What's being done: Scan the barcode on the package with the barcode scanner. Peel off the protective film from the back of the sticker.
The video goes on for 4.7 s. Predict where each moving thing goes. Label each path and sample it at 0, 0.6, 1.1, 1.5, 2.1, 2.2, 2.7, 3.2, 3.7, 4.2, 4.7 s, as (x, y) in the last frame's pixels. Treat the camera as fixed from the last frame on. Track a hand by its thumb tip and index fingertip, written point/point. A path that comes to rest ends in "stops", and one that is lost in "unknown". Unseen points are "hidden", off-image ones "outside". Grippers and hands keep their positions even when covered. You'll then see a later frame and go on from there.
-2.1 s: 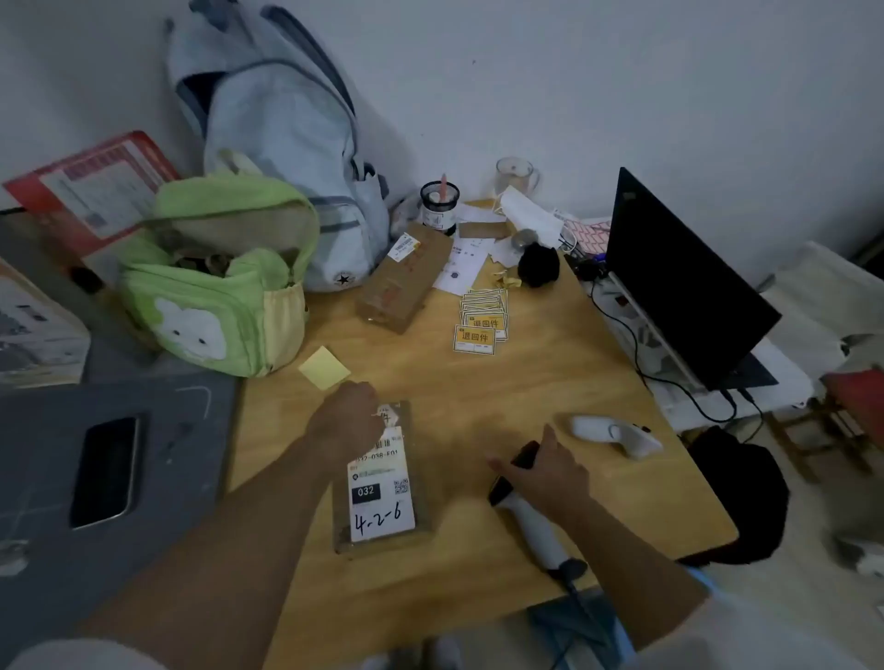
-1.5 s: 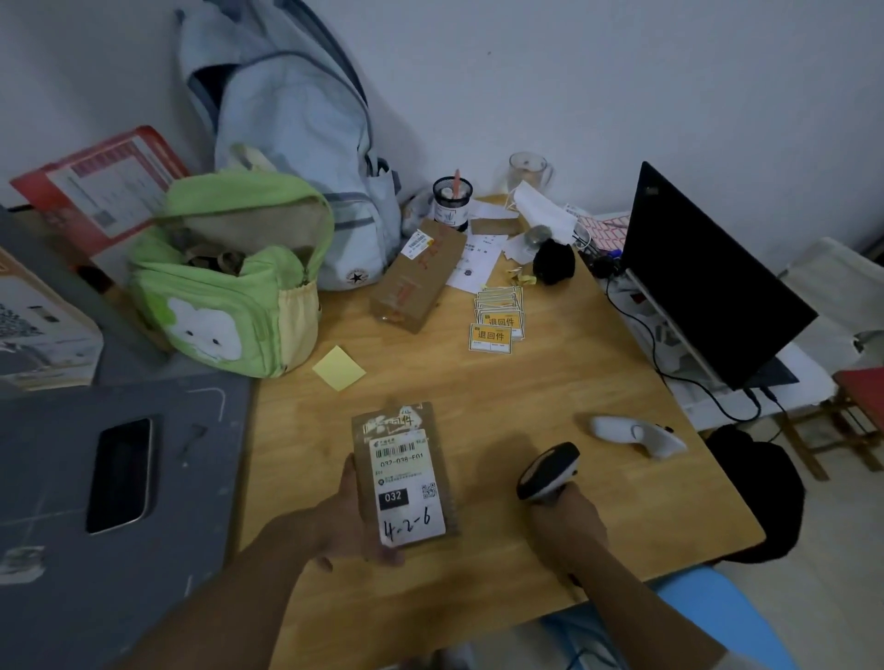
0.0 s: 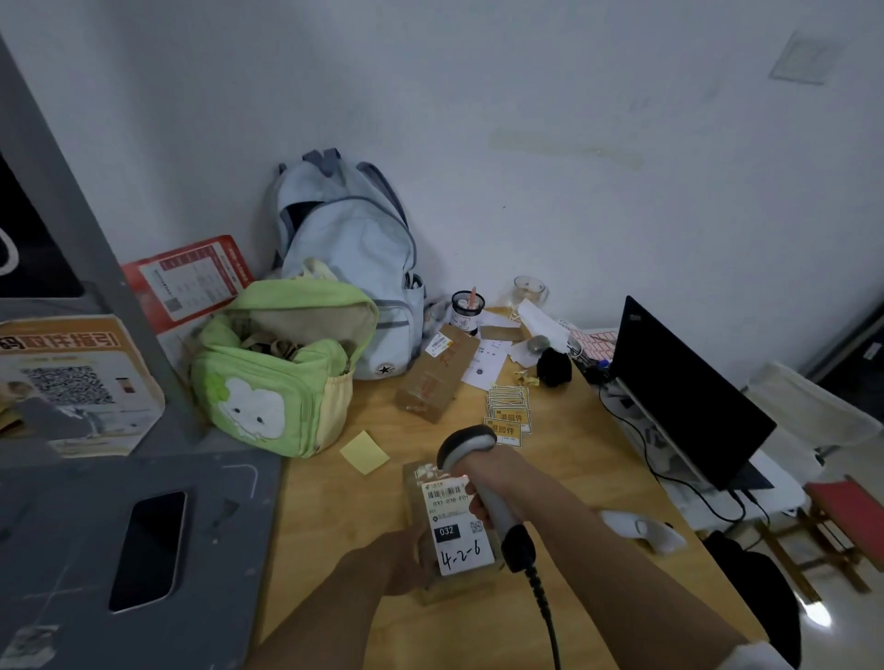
cardboard package marked 4-2-6: (452, 525) (449, 526) (453, 526) (455, 519) (455, 515) (456, 516) (453, 503) stops
corded gray and black barcode scanner: (490, 495) (488, 504) (506, 493) (534, 538) (567, 590) (566, 589) (557, 547) stops
yellow and white return sticker: (504, 432) (504, 432) (504, 432) (504, 432) (504, 432) (504, 432) (504, 432) (504, 432) (498, 430) (497, 426) (472, 421)
left hand: (431, 569)/(421, 516) (430, 574)/(418, 513) (423, 575)/(419, 516) (428, 570)/(427, 508) (428, 539)/(423, 531) (428, 541)/(422, 527) (459, 528)/(443, 463) (456, 525)/(424, 458) (454, 521)/(423, 453) (453, 527)/(423, 457) (457, 435)/(446, 403)

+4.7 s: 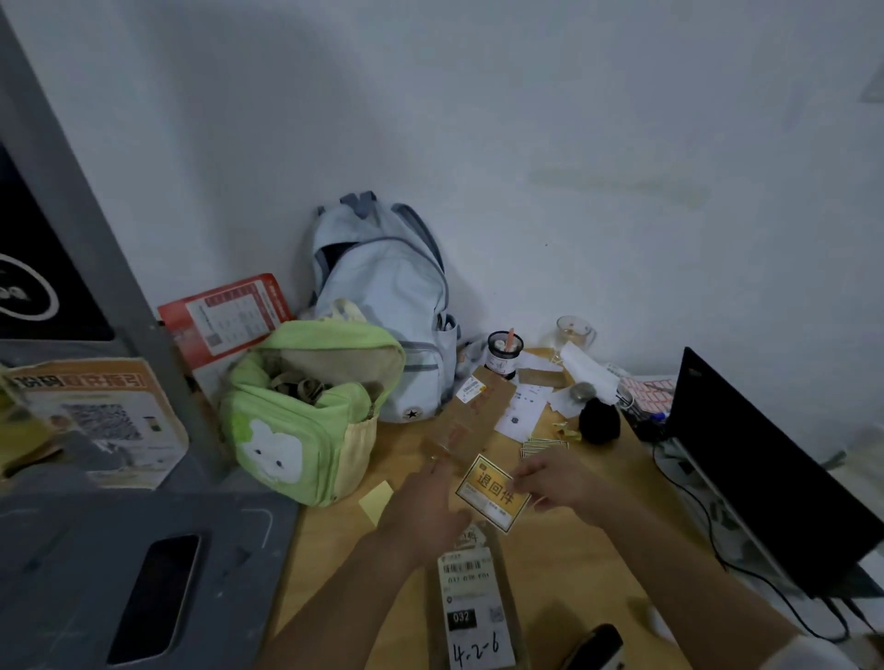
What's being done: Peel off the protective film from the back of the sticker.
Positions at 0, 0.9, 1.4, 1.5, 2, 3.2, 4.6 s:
yellow and white return sticker: (493, 492) (462, 409) (458, 398) (460, 401) (461, 415) (470, 369) (470, 388)
pale yellow sticker backing film: hidden hidden hidden hidden hidden (454, 360) (375, 443)
left hand: (473, 509)/(464, 467) (446, 391)/(445, 390) (446, 388)/(444, 388) (434, 378)/(448, 388) (458, 398)/(491, 390) (441, 389)/(459, 381) (339, 463)/(342, 463)
right hand: (507, 488)/(508, 488) (508, 392)/(495, 408) (500, 379)/(493, 382) (496, 377)/(491, 382) (478, 384)/(477, 390) (497, 355)/(491, 364) (497, 383)/(501, 373)

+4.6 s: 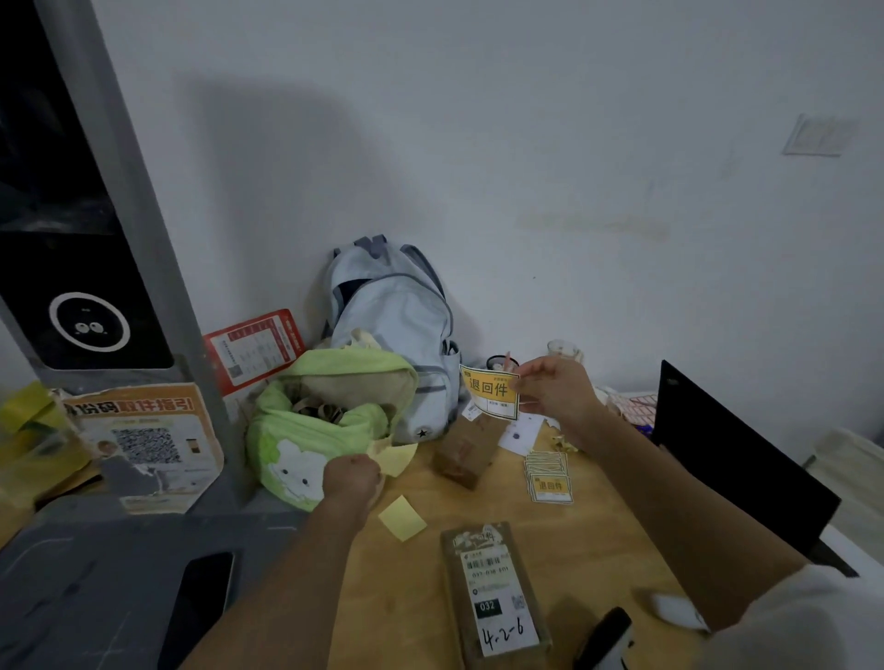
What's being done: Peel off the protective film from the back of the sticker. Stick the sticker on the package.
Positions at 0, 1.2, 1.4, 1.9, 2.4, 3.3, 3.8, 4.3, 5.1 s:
cardboard package marked 4-2-6: (493, 594) (493, 594) (493, 594) (493, 594) (493, 594) (493, 594) (493, 594) (489, 566) (512, 432)
yellow and white return sticker: (490, 392) (479, 495) (483, 510) (484, 537) (479, 541) (483, 542) (483, 544) (481, 538) (498, 388)
pale yellow sticker backing film: (395, 457) (349, 536) stops
left hand: (372, 469)/(376, 468) (459, 510)/(455, 507) (460, 519)/(460, 520) (464, 534)/(469, 546) (458, 540)/(452, 550) (462, 539)/(452, 557) (461, 548)/(451, 555) (449, 559)/(454, 561) (449, 428)/(462, 429)
right hand: (512, 387)/(515, 378) (498, 506)/(486, 474) (500, 511)/(500, 474) (498, 520)/(504, 504) (493, 529)/(499, 512) (492, 527)/(507, 519) (500, 527)/(505, 527) (512, 543)/(499, 577) (537, 406)/(508, 426)

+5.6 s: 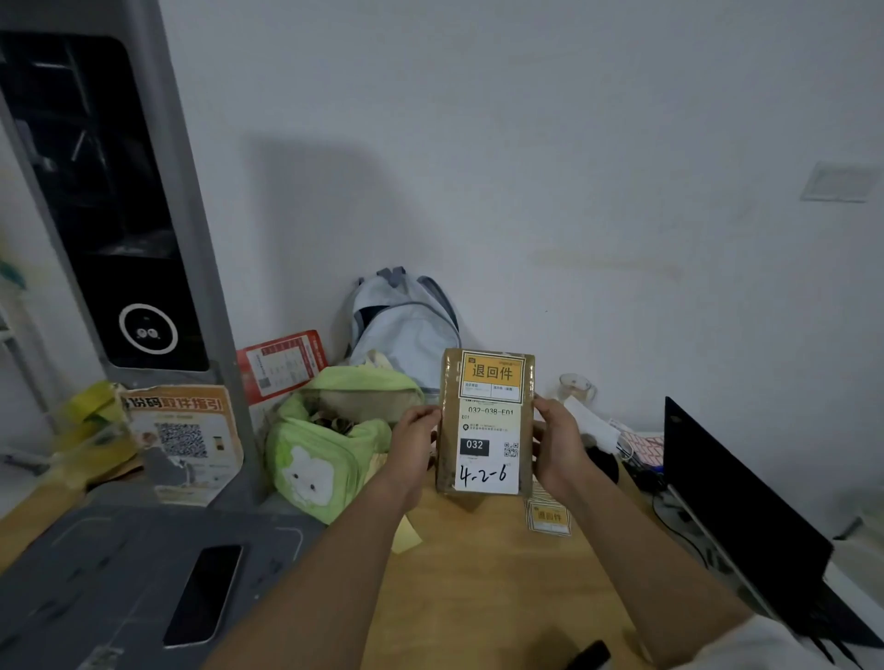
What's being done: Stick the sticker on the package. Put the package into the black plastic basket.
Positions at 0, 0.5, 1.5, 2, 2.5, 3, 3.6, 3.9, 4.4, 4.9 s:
cardboard package marked 4-2-6: (486, 423) (499, 431) (563, 456) outside hidden hidden hidden hidden hidden hidden
yellow and white return sticker: (492, 376) (502, 384) (574, 404) outside hidden hidden hidden hidden hidden hidden
left hand: (440, 414)/(450, 413) (446, 416)/(456, 418) (508, 422)/(532, 442) (771, 612)/outside unknown
right hand: (530, 405)/(510, 411) (542, 425)/(525, 394) (621, 443)/(592, 450) outside unknown

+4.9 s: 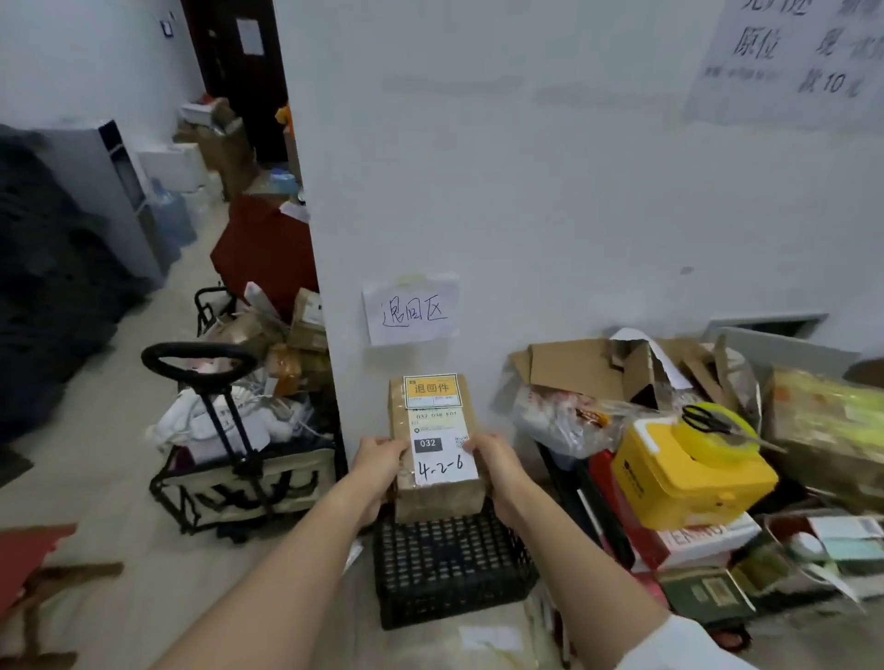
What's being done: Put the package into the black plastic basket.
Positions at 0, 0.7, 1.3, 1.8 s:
cardboard package marked 4-2-6: (437, 445) (422, 422) (419, 503) (413, 528)
yellow and white return sticker: (432, 391) (418, 394) (416, 482) (412, 509)
left hand: (407, 436)/(403, 444) (408, 425)/(406, 424) (416, 516)/(412, 511) (411, 542)/(407, 532)
right hand: (465, 449)/(462, 442) (439, 429)/(438, 424) (435, 516)/(436, 508) (426, 546)/(429, 534)

